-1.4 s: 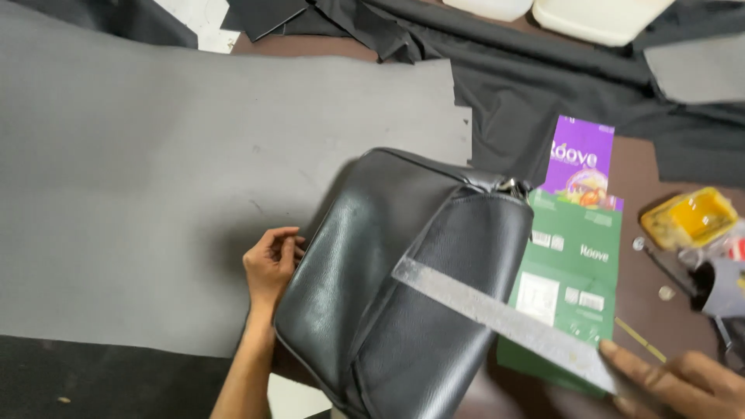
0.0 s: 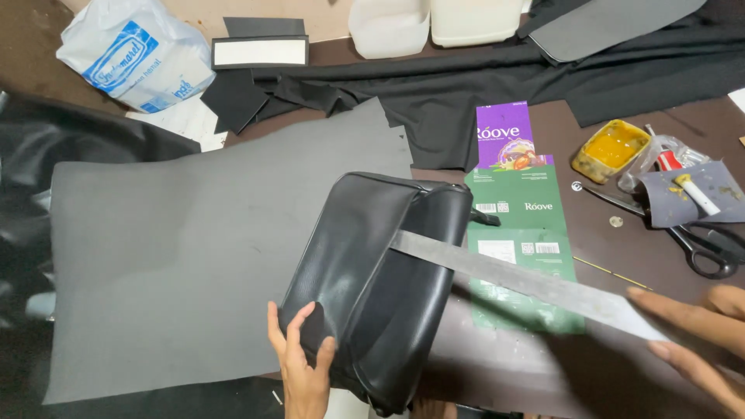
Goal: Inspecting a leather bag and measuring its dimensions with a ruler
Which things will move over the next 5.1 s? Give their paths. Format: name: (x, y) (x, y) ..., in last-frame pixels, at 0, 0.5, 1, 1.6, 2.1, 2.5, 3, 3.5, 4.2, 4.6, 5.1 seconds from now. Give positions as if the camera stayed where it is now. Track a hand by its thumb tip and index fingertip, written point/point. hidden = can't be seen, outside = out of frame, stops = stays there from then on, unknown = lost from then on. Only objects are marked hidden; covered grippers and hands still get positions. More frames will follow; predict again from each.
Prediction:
black leather bag: (375, 285) (393, 288) (397, 285) (397, 284) (331, 252) (403, 245) (391, 240) stops
long steel ruler: (536, 286) (587, 289) (627, 291) (581, 262) (585, 259) (591, 258) (545, 275) (506, 290) (461, 302) (441, 301) (483, 303)
left hand: (331, 337)/(314, 306) (371, 348)/(327, 307) (344, 282)/(310, 251) (345, 239)/(325, 261) (247, 273)/(268, 274) (372, 310)/(327, 305) (277, 286)/(272, 273) (289, 288)/(288, 271) stops

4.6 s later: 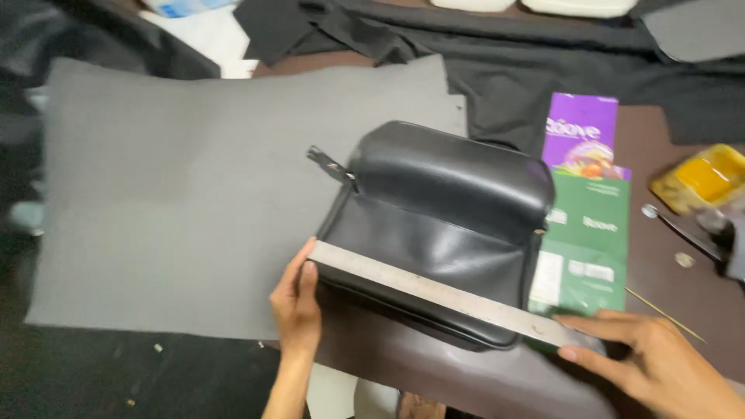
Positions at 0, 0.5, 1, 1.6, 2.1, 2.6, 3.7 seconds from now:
black leather bag: (433, 233) (433, 233) (433, 233) (433, 233) (422, 225) (424, 230) (275, 41)
long steel ruler: (471, 305) (525, 322) (519, 337) (531, 339) (650, 252) (633, 250) (623, 247)
left hand: (309, 263)/(313, 245) (306, 263)/(309, 244) (301, 269)/(300, 250) (292, 263)/(299, 252) (319, 269)/(308, 253) (368, 292)/(368, 294) (238, 119)/(241, 108)
right hand: (566, 353)/(545, 324) (556, 349)/(548, 318) (563, 369)/(553, 336) (564, 366)/(555, 336) (677, 345)/(700, 320) (652, 325)/(673, 306) (649, 324)/(668, 310)

